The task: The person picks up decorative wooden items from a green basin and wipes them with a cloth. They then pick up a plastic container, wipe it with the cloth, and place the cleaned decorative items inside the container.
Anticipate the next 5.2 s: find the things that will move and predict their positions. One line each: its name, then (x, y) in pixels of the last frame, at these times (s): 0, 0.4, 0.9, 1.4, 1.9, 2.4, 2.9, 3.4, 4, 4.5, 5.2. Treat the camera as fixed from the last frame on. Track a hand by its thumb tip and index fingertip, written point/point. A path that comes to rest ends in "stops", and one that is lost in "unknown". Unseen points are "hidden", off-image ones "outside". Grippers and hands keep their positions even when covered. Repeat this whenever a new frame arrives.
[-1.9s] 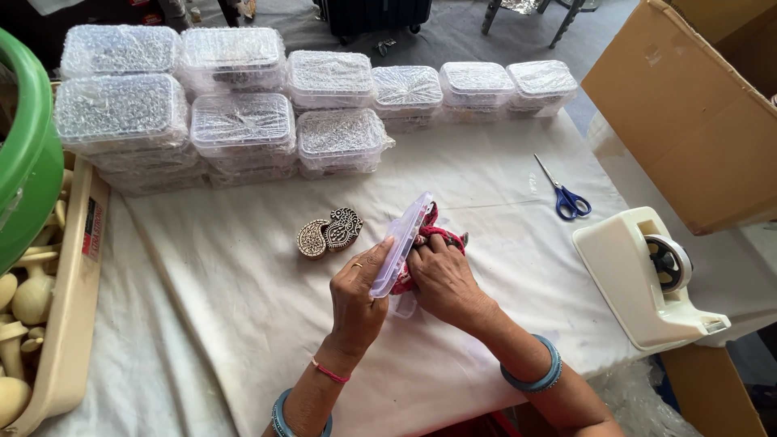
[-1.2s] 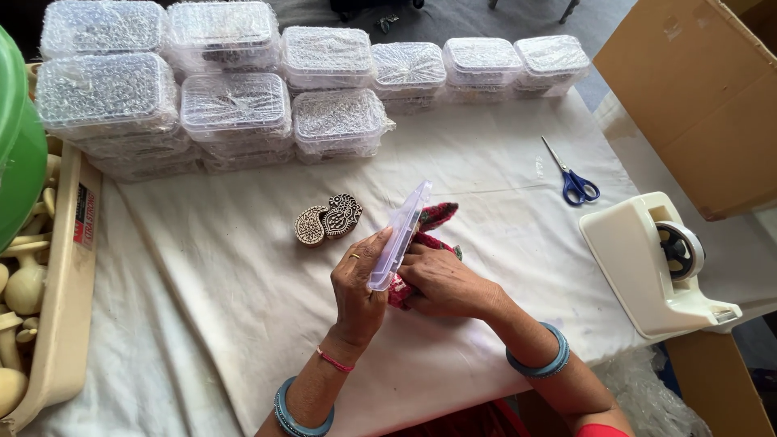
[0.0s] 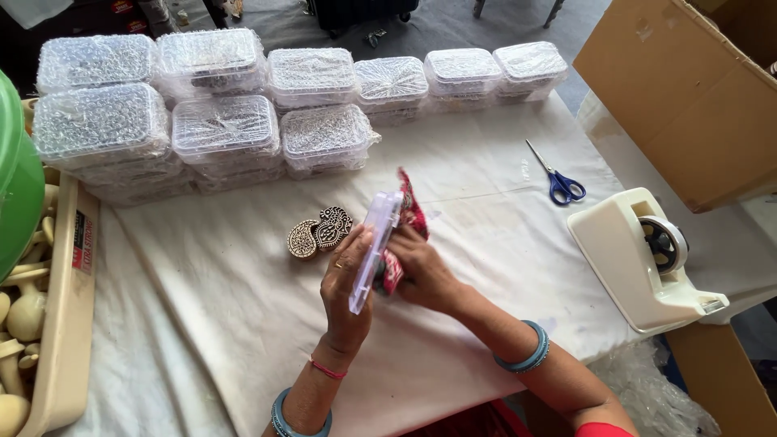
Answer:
clear plastic container with hinged lid: (378, 249) (412, 260) (399, 252) (463, 312) (456, 284) (372, 231) (399, 236) (400, 238) (390, 224) (414, 242) (404, 235)
red and green knitted cloth: (407, 231) (443, 220) (485, 205) (488, 200) (490, 201) (469, 202) (463, 226) (445, 217) (445, 229) (464, 232) (460, 234)
left hand: (369, 260)/(368, 232) (393, 266)/(399, 241) (383, 259)/(386, 231) (450, 329)/(472, 316) (402, 283)/(425, 266) (342, 258)/(340, 221) (367, 265)/(378, 228) (366, 265)/(378, 229) (372, 256)/(372, 226) (385, 263)/(393, 235) (378, 262)/(382, 229)
right hand: (389, 273)/(375, 247) (441, 258)/(432, 233) (503, 210)/(502, 189) (476, 214)/(478, 193) (478, 212)/(480, 189) (454, 204)/(455, 190) (403, 255)/(395, 235) (415, 223)/(418, 209) (384, 273)/(378, 256) (406, 237)/(410, 224) (392, 259)/(389, 241)

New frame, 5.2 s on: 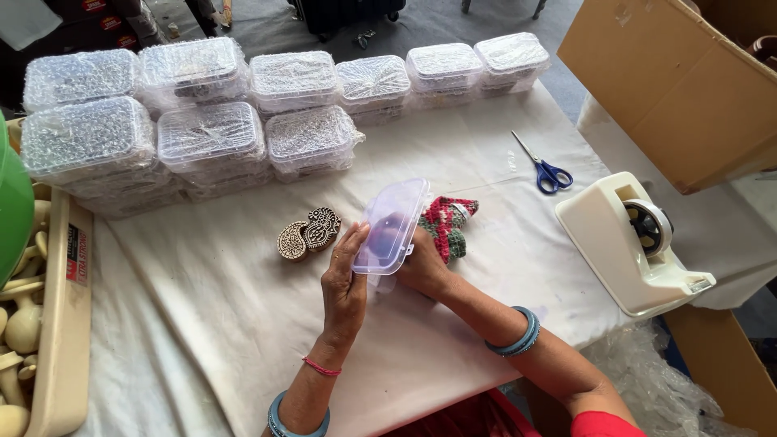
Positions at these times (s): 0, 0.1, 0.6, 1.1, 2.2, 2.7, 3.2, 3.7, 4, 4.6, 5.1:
clear plastic container with hinged lid: (388, 232) (382, 229) (378, 232) (390, 236) (397, 240) (403, 245) (387, 239) (396, 248) stops
red and green knitted cloth: (446, 228) (435, 228) (447, 230) (445, 230) (442, 230) (441, 231) (447, 228) (431, 235) (458, 217) (434, 230) (437, 233)
left hand: (364, 259)/(366, 227) (361, 256)/(361, 226) (353, 256)/(356, 226) (363, 258)/(368, 230) (361, 263)/(373, 232) (368, 262)/(381, 235) (347, 264)/(361, 231) (355, 261)/(371, 234) stops
right hand: (379, 256)/(375, 239) (377, 273)/(366, 258) (385, 260)/(377, 252) (378, 275)/(368, 257) (377, 284)/(366, 269) (378, 280)/(372, 266) (377, 266)/(373, 242) (373, 288)/(361, 276) (402, 256)/(401, 243) (376, 287)/(362, 273) (369, 290)/(354, 275)

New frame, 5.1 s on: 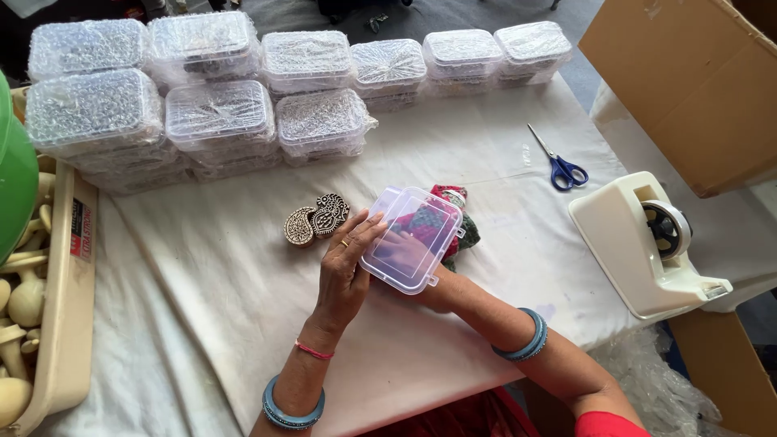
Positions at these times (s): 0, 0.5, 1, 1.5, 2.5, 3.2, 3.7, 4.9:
clear plastic container with hinged lid: (408, 239) (409, 240) (410, 238) (414, 235) (402, 232) (372, 232) (377, 229) (396, 182)
red and green knitted cloth: (446, 225) (469, 218) (448, 229) (473, 227) (462, 222) (473, 205) (479, 192) (479, 192)
left hand: (368, 246)/(385, 222) (374, 247)/(390, 225) (371, 245)/(388, 222) (373, 245)/(389, 222) (371, 246)/(384, 223) (333, 225)/(348, 214) (337, 220)/(346, 204) (293, 226)/(288, 214)
right hand: (375, 280)/(361, 264) (385, 255)/(386, 227) (373, 274)/(362, 259) (397, 252)/(393, 231) (387, 270)/(376, 253) (462, 169)/(469, 155) (418, 201)/(413, 188) (375, 212)/(380, 186)

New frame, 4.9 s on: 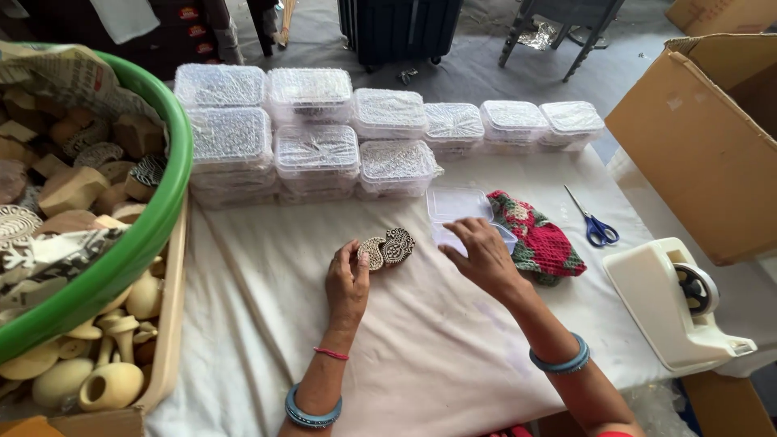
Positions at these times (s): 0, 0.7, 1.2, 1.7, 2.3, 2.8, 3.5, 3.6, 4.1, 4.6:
clear plastic container with hinged lid: (466, 225) (461, 250) stops
dark carved wooden printing block: (397, 245) (397, 245) (397, 245) (393, 252) (400, 267) (462, 270) (484, 272) stops
left hand: (363, 254)/(355, 243) (442, 309)/(445, 296) (439, 308)/(445, 300) (436, 309)/(443, 302) (435, 308)/(445, 300) (439, 309)/(446, 302) (439, 309)/(446, 300) (439, 310)/(447, 300) (437, 308)/(445, 299) (432, 310)/(442, 298)
right hand: (441, 250)/(447, 227) (469, 286)/(460, 279) (405, 261)/(377, 234) (400, 264)/(374, 235) (402, 286)/(387, 260) (457, 287)/(451, 257) (481, 287)/(474, 255) (481, 289)/(475, 259) (414, 270)/(405, 247) (376, 270)/(368, 240)

